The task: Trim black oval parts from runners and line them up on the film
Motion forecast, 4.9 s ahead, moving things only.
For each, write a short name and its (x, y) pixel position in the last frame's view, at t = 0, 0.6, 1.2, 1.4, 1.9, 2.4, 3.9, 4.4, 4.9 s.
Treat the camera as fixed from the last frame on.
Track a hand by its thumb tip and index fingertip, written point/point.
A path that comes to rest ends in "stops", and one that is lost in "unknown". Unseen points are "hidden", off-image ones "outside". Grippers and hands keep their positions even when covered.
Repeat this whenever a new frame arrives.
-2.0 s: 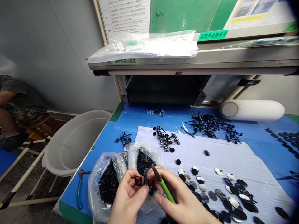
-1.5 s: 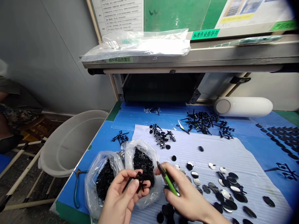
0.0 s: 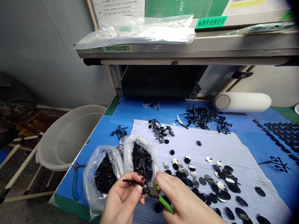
green-handled cutters: (160, 197) (160, 194) (157, 179) (158, 172) (156, 183) (156, 183) (154, 167) (160, 172) (167, 179)
black plastic runner: (143, 185) (145, 183) (143, 169) (141, 164) (143, 178) (142, 180) (82, 132) hidden hidden
black plastic runner: hidden hidden hidden hidden hidden hidden hidden (117, 138) (140, 171)
left hand: (143, 184)/(139, 179) (144, 183)/(140, 179) (141, 169)/(141, 167) (137, 163)/(139, 162) (137, 175)/(138, 176) (137, 176)/(138, 178) (85, 139)/(83, 133) (114, 138)/(115, 139) (139, 170)/(137, 170)
right hand: (173, 210)/(161, 199) (173, 209)/(156, 192) (167, 189)/(159, 184) (169, 182)/(161, 175) (165, 193)/(152, 179) (164, 192)/(155, 185) (166, 176)/(157, 172) (167, 185)/(157, 175) (166, 189)/(161, 181)

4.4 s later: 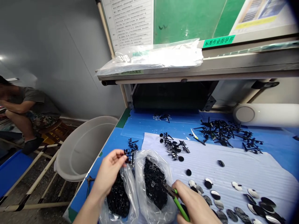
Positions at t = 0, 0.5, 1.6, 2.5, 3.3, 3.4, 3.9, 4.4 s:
green-handled cutters: (176, 198) (184, 208) outside outside (176, 220) (175, 211) (173, 204) (173, 203)
black plastic runner: (129, 154) (155, 195) (160, 201) (165, 209) (163, 208) (160, 199) (159, 194) (160, 197)
left hand: (127, 155)/(127, 155) (153, 194)/(151, 193) (161, 207)/(154, 199) (165, 214)/(159, 206) (160, 208)/(157, 203) (156, 198)/(156, 195) (153, 194)/(153, 194) (155, 194)/(155, 194)
right hand: (186, 215)/(173, 201) (184, 221)/(178, 210) outside/(182, 223) outside outside outside/(179, 218) (183, 218)/(170, 202) (183, 214)/(172, 205)

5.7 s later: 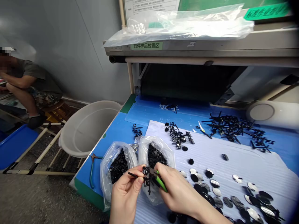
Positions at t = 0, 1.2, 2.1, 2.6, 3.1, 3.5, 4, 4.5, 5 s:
green-handled cutters: (158, 179) (207, 179) (187, 188) (190, 191) (188, 191) (187, 188) (187, 192) (175, 191) (142, 181)
black plastic runner: (146, 178) (126, 126) hidden hidden hidden hidden hidden hidden hidden
black plastic runner: hidden hidden (169, 165) (185, 190) (185, 192) (183, 188) (182, 188) (167, 187) (123, 178)
left hand: (141, 176)/(143, 171) (125, 127)/(126, 122) (167, 164)/(161, 149) (180, 188)/(173, 168) (183, 188)/(179, 173) (180, 183)/(175, 171) (176, 179)/(171, 169) (162, 181)/(159, 170) (118, 177)/(118, 166)
right hand: (167, 188)/(159, 182) (217, 194)/(211, 187) (199, 205)/(185, 188) (198, 205)/(189, 189) (196, 203)/(189, 190) (193, 198)/(190, 191) (193, 202)/(185, 187) (183, 202)/(173, 187) (155, 190)/(148, 185)

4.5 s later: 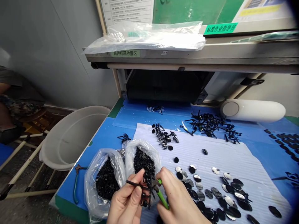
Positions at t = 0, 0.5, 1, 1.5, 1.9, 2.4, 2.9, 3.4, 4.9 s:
green-handled cutters: (158, 192) (128, 186) (138, 196) (158, 198) (162, 198) (162, 198) (164, 202) (164, 202) (173, 192)
black plastic runner: (146, 189) (106, 186) (122, 182) (144, 185) (150, 184) (152, 183) (148, 180) (150, 181) hidden
left hand: (141, 184)/(141, 173) (100, 186)/(102, 175) (114, 182)/(115, 172) (141, 182)/(140, 171) (148, 179)/(146, 170) (147, 179)/(147, 170) (145, 177)/(143, 168) (148, 178)/(146, 168) unknown
right hand: (166, 201)/(156, 188) (140, 193)/(133, 189) (151, 207)/(140, 197) (170, 210)/(157, 195) (173, 209)/(159, 195) (169, 206)/(160, 198) (175, 216)/(162, 201) (174, 213)/(162, 200) (185, 205)/(179, 201)

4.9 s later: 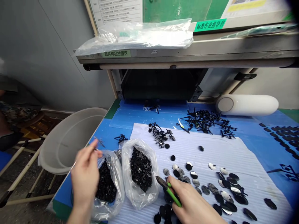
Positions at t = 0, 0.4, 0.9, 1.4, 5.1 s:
green-handled cutters: (169, 190) (163, 187) (164, 185) (184, 151) (152, 195)
black plastic runner: hidden hidden (116, 130) (160, 162) (137, 192)
black plastic runner: hidden hidden (118, 133) (163, 151) (156, 147)
right hand: (181, 202)/(174, 198) (175, 198)/(166, 194) (172, 195)/(167, 192) (166, 156)/(173, 155) (159, 202)/(151, 195)

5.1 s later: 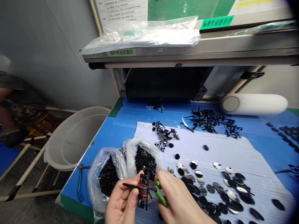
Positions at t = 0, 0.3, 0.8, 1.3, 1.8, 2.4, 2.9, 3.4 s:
green-handled cutters: (158, 192) (132, 183) (145, 197) (157, 194) (162, 196) (166, 197) stops
black plastic runner: (144, 189) (112, 182) (125, 177) (141, 175) (148, 178) (153, 179) (154, 179) (155, 183)
left hand: (136, 185)/(133, 183) (108, 184)/(107, 180) (119, 178)/(116, 176) (136, 173)/(133, 171) (144, 175)/(141, 173) (151, 180)/(146, 174) (153, 182)/(147, 176) (153, 185)/(148, 179)
right hand: (166, 199)/(158, 192) (146, 191)/(138, 186) (156, 207)/(144, 194) (168, 207)/(155, 192) (173, 206)/(162, 194) (175, 205)/(168, 197) stops

